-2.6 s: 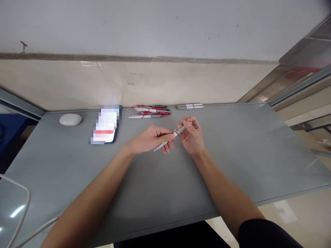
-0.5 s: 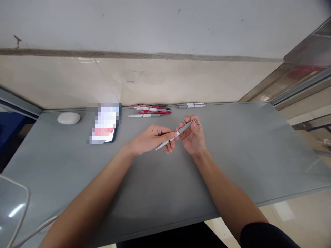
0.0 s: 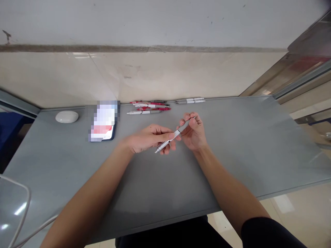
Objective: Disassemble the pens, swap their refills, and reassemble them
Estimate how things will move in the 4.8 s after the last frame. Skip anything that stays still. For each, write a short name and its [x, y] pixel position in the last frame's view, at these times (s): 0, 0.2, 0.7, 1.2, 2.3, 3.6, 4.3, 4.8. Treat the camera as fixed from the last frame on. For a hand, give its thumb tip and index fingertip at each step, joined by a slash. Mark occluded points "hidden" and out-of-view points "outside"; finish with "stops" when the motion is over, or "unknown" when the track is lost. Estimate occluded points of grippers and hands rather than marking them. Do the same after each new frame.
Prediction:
white pen with gray grip: [176, 134] [176, 134] [175, 132] [175, 135] [164, 116] [188, 123] stops
left hand: [177, 135]/[180, 142] [177, 137]/[178, 145] [177, 135]/[174, 144] [176, 136]/[178, 145] [169, 121]/[170, 118] [159, 135]/[159, 127] [162, 138]/[160, 123] unknown
right hand: [190, 119]/[191, 119] [189, 119]/[190, 119] [187, 116]/[188, 116] [190, 119]/[190, 120] [189, 112]/[182, 115] [210, 110]/[201, 116] [210, 115]/[203, 123] [210, 114]/[204, 121]

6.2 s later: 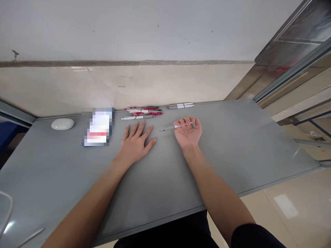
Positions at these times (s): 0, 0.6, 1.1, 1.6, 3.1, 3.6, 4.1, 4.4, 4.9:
white pen with gray grip: [178, 126] [179, 126] [178, 127] [178, 127] [179, 127] [178, 127] [165, 126] [166, 125] [169, 123]
right hand: [196, 118]/[194, 124] [198, 118]/[194, 124] [196, 119]/[194, 125] [196, 119]/[193, 124] [198, 118]/[193, 124] [198, 115]/[188, 126] [180, 113]/[174, 116] [162, 132]/[153, 127] [169, 126]/[160, 126]

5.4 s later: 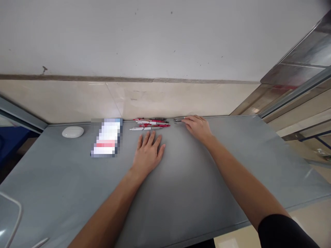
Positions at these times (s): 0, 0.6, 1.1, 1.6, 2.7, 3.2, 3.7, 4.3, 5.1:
white pen with gray grip: [143, 129] [143, 129] [143, 129] [143, 129] [145, 129] [149, 129] [161, 140] [167, 142] [171, 148]
left hand: [164, 146]/[162, 136] [165, 147]/[162, 136] [165, 147]/[162, 136] [161, 145]/[159, 136] [151, 133]/[154, 128] [149, 132]/[154, 130] [164, 138]/[165, 134] [170, 145]/[170, 140] [173, 149]/[177, 154]
right hand: [188, 123]/[182, 122] [188, 120]/[183, 121] [187, 121]/[183, 120] [168, 149]/[165, 141] unknown

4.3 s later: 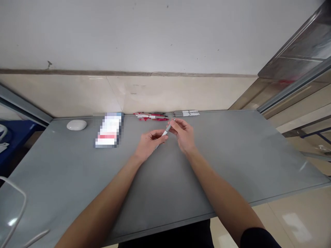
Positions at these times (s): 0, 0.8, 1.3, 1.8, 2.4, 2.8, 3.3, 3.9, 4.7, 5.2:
white pen with gray grip: [165, 134] [170, 139] stops
left hand: [168, 136]/[168, 132] [171, 140]/[174, 145] [172, 141]/[172, 143] [172, 142]/[171, 141] [173, 142]/[173, 142] [173, 143]/[175, 148] [172, 142]/[173, 148] [172, 143]/[173, 147] [172, 144]/[175, 150] [171, 144]/[172, 146]
right hand: [173, 122]/[173, 121] [174, 125]/[176, 124] [174, 126]/[176, 125] [175, 126]/[179, 126] [175, 126]/[179, 126] [175, 127]/[175, 125] [176, 126]/[178, 125] [177, 126]/[181, 127] stops

